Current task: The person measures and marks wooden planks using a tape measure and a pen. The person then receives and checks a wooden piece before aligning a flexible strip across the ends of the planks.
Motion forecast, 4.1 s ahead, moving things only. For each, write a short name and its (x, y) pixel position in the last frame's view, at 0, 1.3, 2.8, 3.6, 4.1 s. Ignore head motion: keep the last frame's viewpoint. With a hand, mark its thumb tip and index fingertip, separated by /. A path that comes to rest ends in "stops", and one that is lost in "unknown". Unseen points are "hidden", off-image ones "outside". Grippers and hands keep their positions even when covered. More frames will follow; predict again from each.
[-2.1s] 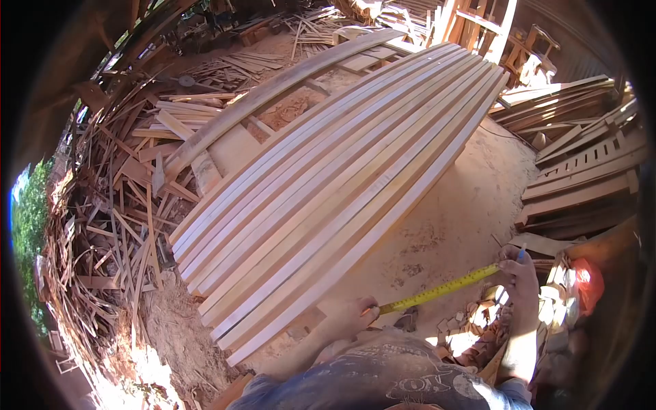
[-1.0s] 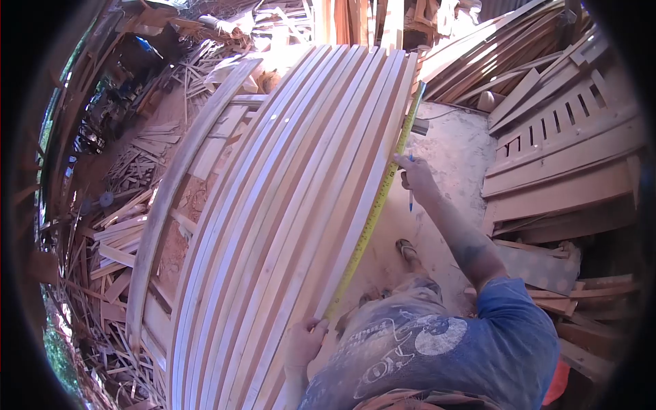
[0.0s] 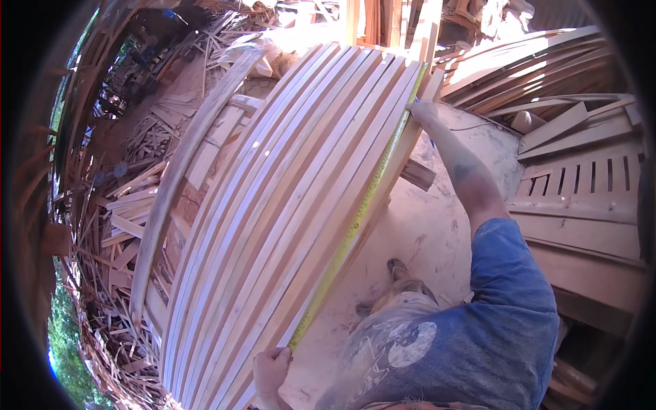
yellow tape measure: (359, 217) outside outside stops
left hand: (288, 351)/(287, 353) outside outside stops
right hand: (405, 104)/(415, 109) outside/(177, 409) outside outside outside

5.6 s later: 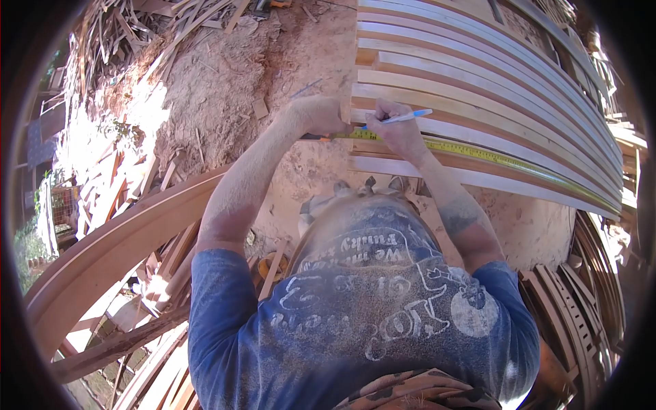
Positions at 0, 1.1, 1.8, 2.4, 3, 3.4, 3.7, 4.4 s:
yellow tape measure: (456, 149) (455, 150) (449, 150) (519, 176) (577, 204) (590, 191) (522, 184) (585, 173)
blue and white pen: (398, 119) (393, 124) (505, 162) (572, 222) hidden hidden hidden hidden
left hand: (350, 133)/(328, 133) (351, 135)/(328, 136) (347, 128)/(335, 126) (353, 153)/(328, 150) (490, 162)/(472, 160) (521, 169)/(508, 166) (505, 170)/(490, 164) (483, 147)/(465, 145)
right hand: (367, 117)/(383, 123) (368, 118)/(384, 123) (499, 145)/(485, 155) (571, 215)/(563, 207) (605, 207)/(604, 203) (616, 199)/(615, 195) (604, 192)/(602, 187) (606, 180)/(604, 176)

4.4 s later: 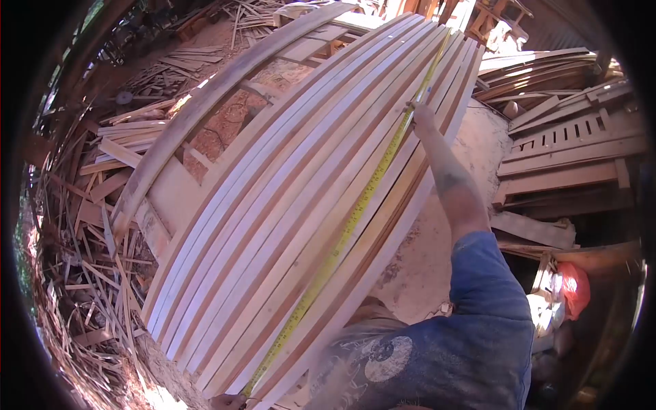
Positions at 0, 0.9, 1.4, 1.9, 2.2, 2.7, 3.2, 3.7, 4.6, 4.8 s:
yellow tape measure: (354, 217) (345, 216) (345, 217) (342, 220) (335, 223) (335, 227) (313, 257) (230, 326) (204, 346) (202, 347)
blue and white pen: hidden hidden (407, 106) (407, 106) hidden hidden hidden hidden hidden (329, 238)
right hand: (413, 102)/(406, 103) (411, 97)/(403, 99) (416, 92)/(408, 94) (411, 94)/(402, 95) (405, 99)/(397, 101) (408, 96)/(401, 98) (405, 99)/(399, 102) (439, 125)/(431, 131) (351, 205)/(347, 200) (320, 228)/(322, 226)

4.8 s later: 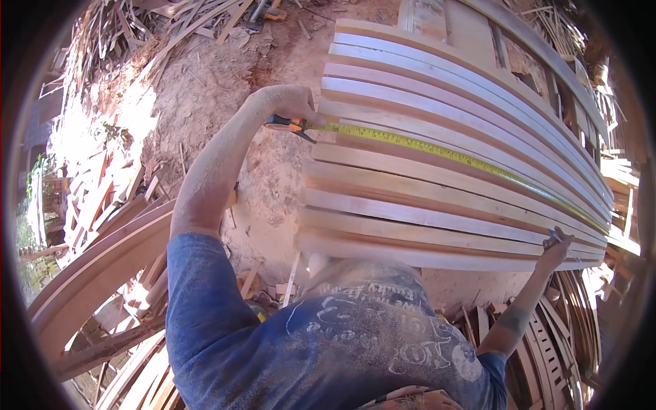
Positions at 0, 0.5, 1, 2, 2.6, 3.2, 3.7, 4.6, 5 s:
yellow tape measure: (436, 150) (432, 149) (443, 153) (442, 150) (453, 155) (477, 165) (483, 165) (478, 163) (477, 163)
blue and white pen: (554, 237) (510, 218) stops
left hand: (325, 126)/(303, 120) (337, 127)/(298, 120) (342, 130)/(311, 116) (333, 128)/(311, 113) (334, 130)/(312, 114) (347, 135)/(329, 121) (347, 138)/(308, 125) (341, 136)/(308, 124) (340, 135)/(306, 123)
right hand: (564, 233)/(556, 227) (511, 200)/(522, 195) (514, 203)/(524, 197) (514, 203)/(523, 197) (515, 204)/(525, 198) (519, 212)/(529, 205) stops

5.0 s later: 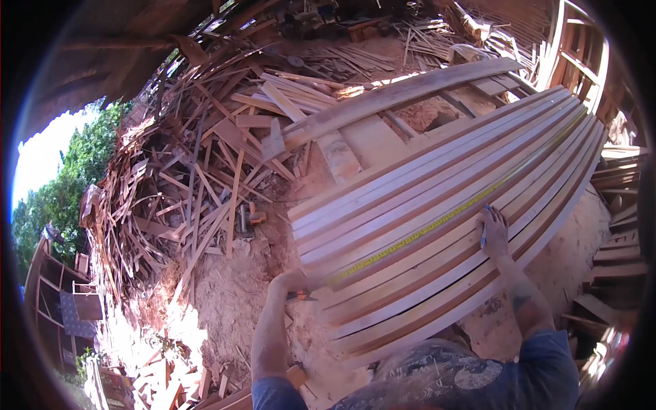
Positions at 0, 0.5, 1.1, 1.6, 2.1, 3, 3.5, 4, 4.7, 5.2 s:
yellow tape measure: (423, 232) (423, 230) (424, 230) (425, 230) (426, 229) (425, 230) (425, 231) (425, 231) (396, 247) (397, 247)
left hand: (324, 286)/(304, 290) (322, 286)/(308, 287) (322, 286)/(309, 288) (324, 286)/(303, 290) (325, 286)/(307, 289) (320, 284)/(309, 285) (321, 285)/(307, 286) (325, 282)/(307, 282) (322, 285)/(317, 274) (323, 286)/(308, 284)

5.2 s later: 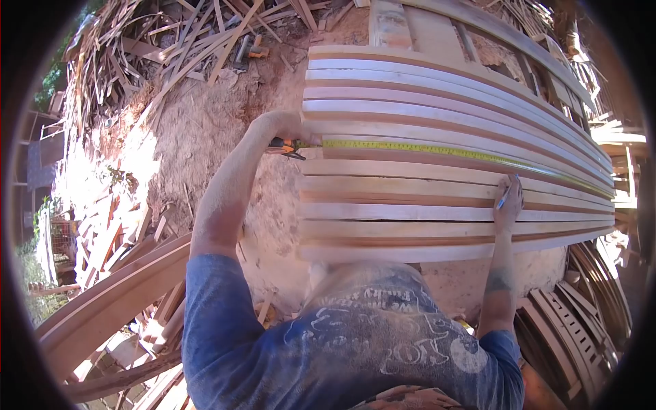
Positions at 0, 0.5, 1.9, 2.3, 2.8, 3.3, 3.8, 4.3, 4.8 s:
yellow tape measure: (425, 149) (423, 148) (419, 149) (421, 149) (427, 150) (458, 154) stops

